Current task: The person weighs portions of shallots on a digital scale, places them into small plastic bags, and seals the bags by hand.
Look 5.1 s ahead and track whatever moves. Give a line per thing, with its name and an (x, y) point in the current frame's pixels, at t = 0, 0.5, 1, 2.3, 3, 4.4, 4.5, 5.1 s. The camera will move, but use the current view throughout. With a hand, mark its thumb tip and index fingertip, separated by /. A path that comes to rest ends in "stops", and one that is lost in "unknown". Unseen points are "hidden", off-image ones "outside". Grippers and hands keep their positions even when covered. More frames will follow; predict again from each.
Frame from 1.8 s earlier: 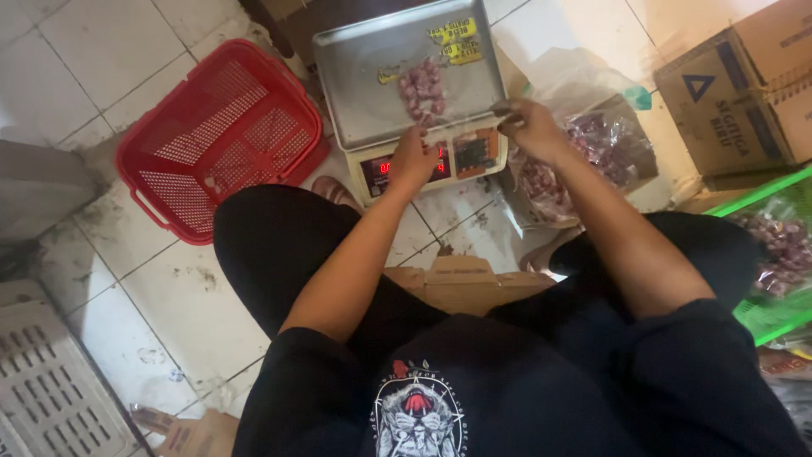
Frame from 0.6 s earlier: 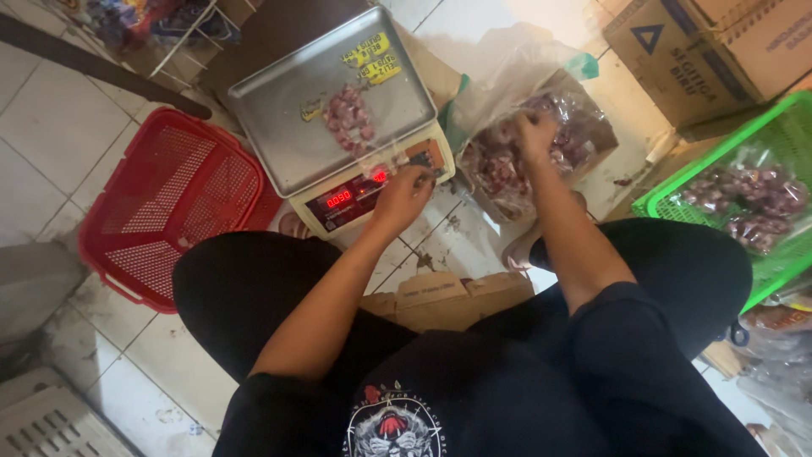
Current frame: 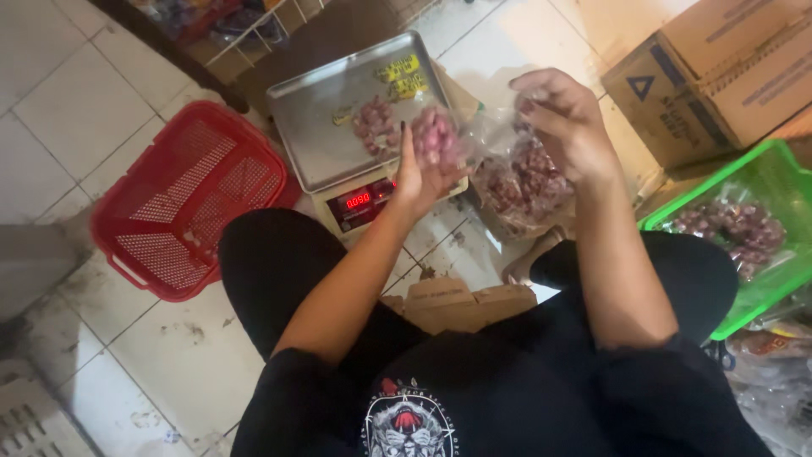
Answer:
small clear bag of shallots: (439, 137) (444, 149) (440, 150) (464, 195) (482, 193) (484, 178) (470, 185) (421, 166)
left hand: (405, 137)/(433, 125) (445, 148)/(440, 124) (436, 139)/(437, 126) (450, 194)/(456, 175) (449, 189)/(447, 176) (403, 171)/(387, 152) (401, 176)/(381, 149) (395, 158)/(389, 157)
right hand: (527, 115)/(520, 91) (531, 135)/(495, 133) (469, 175)/(466, 167) (461, 187)/(457, 186) (479, 176)/(485, 175) (487, 167)/(486, 167) (472, 170)/(472, 175) (420, 153)/(415, 157)

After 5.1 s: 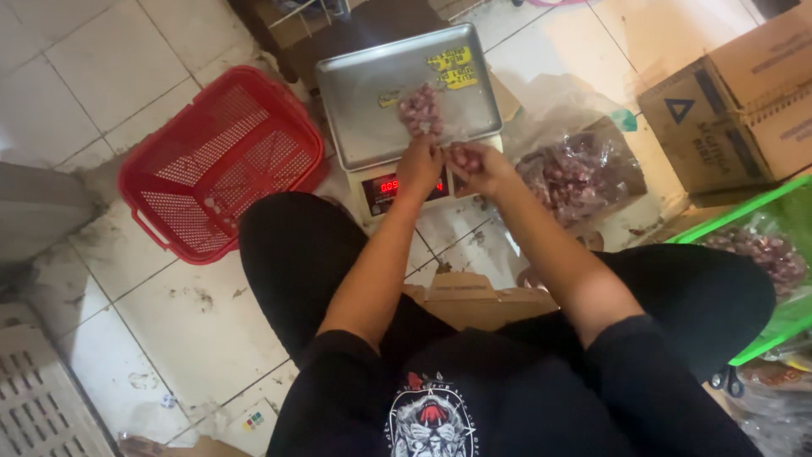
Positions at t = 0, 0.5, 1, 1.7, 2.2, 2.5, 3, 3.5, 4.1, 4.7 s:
small clear bag of shallots: (420, 112) (414, 114) (417, 109) (432, 105) (429, 100) (469, 134) (537, 209) (507, 217) (502, 199) (506, 172)
left hand: (440, 148)/(433, 146) (439, 145)/(438, 136) (437, 127)/(431, 124) (453, 155)/(442, 148) (438, 159)/(434, 147) (482, 149)/(459, 116) (548, 198)/(548, 193) (514, 187)/(512, 193) (519, 190)/(519, 186) (504, 159)/(496, 154)
right hand: (465, 145)/(460, 149) (460, 128)/(459, 134) (449, 102)/(451, 91) (517, 146)/(510, 134) (442, 151)/(468, 102) (484, 120)/(477, 112) (551, 155)/(542, 144) (575, 194)/(548, 170) (547, 173)/(542, 184) (544, 150)/(538, 149)

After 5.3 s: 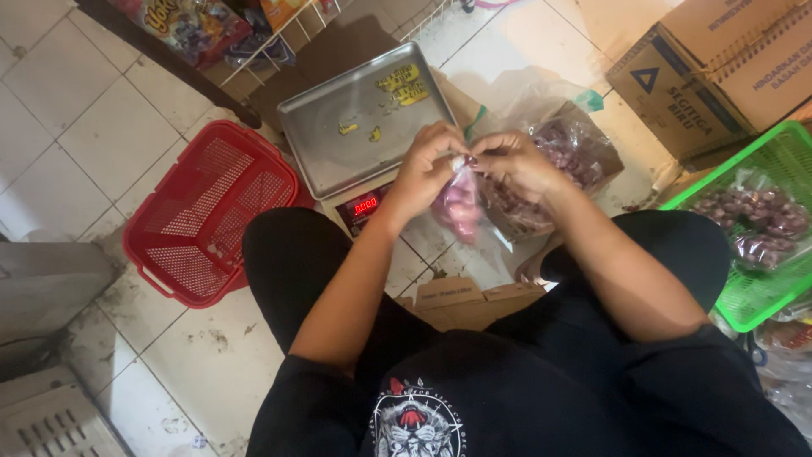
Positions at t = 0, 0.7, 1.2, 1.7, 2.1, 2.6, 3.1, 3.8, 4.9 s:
small clear bag of shallots: (459, 203) (463, 177) (459, 181) (462, 180) (460, 178) (462, 182) (462, 175) (462, 168) (454, 176)
left hand: (462, 160)/(465, 155) (454, 150)/(452, 142) (455, 172)/(450, 160) (456, 154)/(456, 151) (456, 156)/(457, 154) (460, 163)/(461, 153) (461, 164)/(463, 151) (458, 154)/(464, 132) (454, 157)/(457, 155)

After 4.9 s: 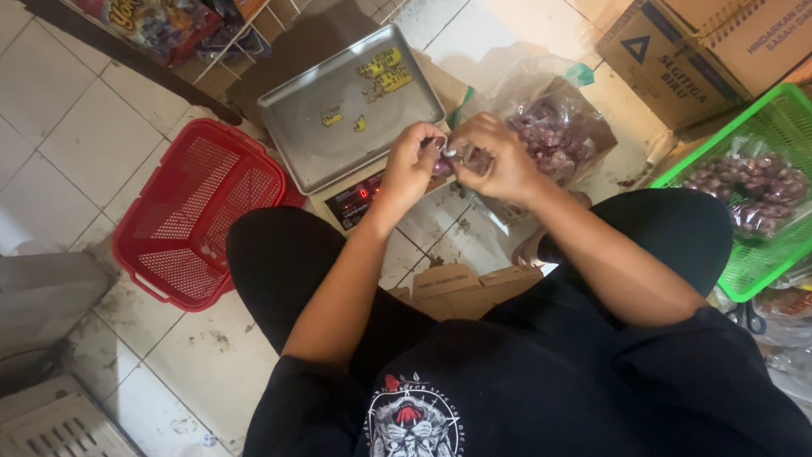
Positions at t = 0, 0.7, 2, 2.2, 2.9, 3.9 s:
small clear bag of shallots: (441, 163) (450, 165) (455, 187) (479, 173) (758, 171) (758, 171)
left hand: (440, 143)/(443, 140) (448, 148)/(447, 144) (455, 162)/(456, 159) (460, 169)/(449, 150) (456, 170)/(457, 168) (459, 186)/(455, 176)
right hand: (456, 160)/(456, 151) (451, 152)/(452, 146) (465, 191)/(461, 172) (486, 172)/(477, 170) (576, 125)/(587, 108) (499, 178)/(504, 166)

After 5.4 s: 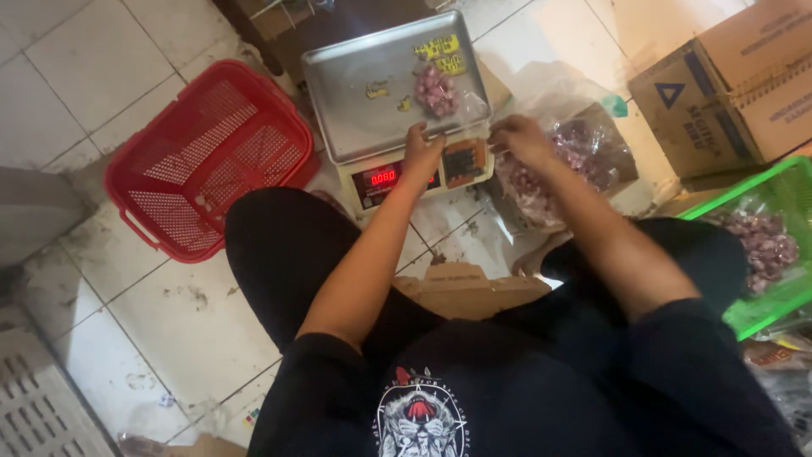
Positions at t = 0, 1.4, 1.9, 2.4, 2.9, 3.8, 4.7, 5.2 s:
small clear bag of shallots: hidden hidden hidden hidden hidden hidden (524, 151) (528, 198)
left hand: (443, 136)/(423, 122) (481, 162)/(483, 157) (485, 169)/(485, 166) (489, 169)/(488, 167) (487, 164)/(483, 137) (494, 158)/(493, 124) (523, 174)/(508, 120) (532, 197)/(534, 179)
right hand: (495, 134)/(492, 130) (572, 196)/(584, 166) (517, 180)/(515, 179) (548, 159)/(541, 157) (522, 185)/(526, 176) (528, 140)/(535, 127) (545, 140)/(544, 134) (586, 122)/(593, 118)

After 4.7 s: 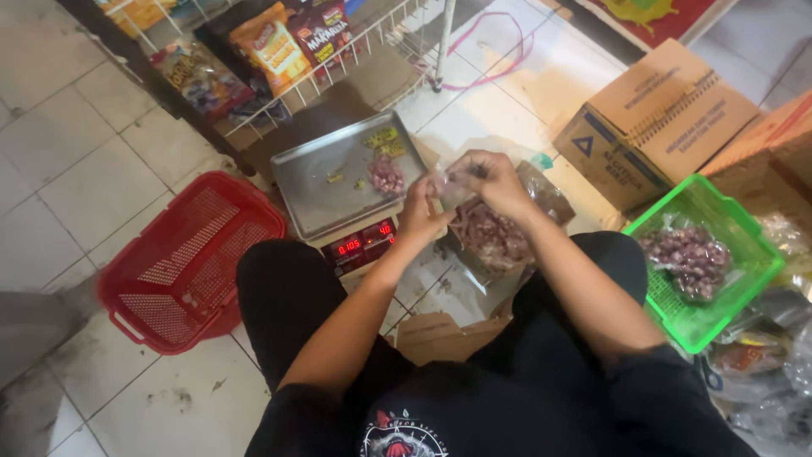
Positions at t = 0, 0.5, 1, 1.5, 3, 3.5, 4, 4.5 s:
small clear bag of shallots: (447, 190) (459, 228) (432, 179) (419, 182) (404, 177) (399, 171) (397, 172) (419, 200)
left hand: (453, 211)/(430, 170) (464, 227)/(466, 215) (428, 174)/(432, 162) (415, 171)/(411, 159) (408, 173)/(407, 166) (399, 170)/(400, 158) (398, 166)/(398, 155) (428, 193)/(430, 187)
right hand: (457, 178)/(455, 174) (484, 160)/(487, 156) (515, 139)/(507, 129) (465, 182)/(461, 173) (449, 197)/(442, 192) (476, 190)/(471, 185) (482, 172)/(485, 160) (526, 148)/(537, 151)

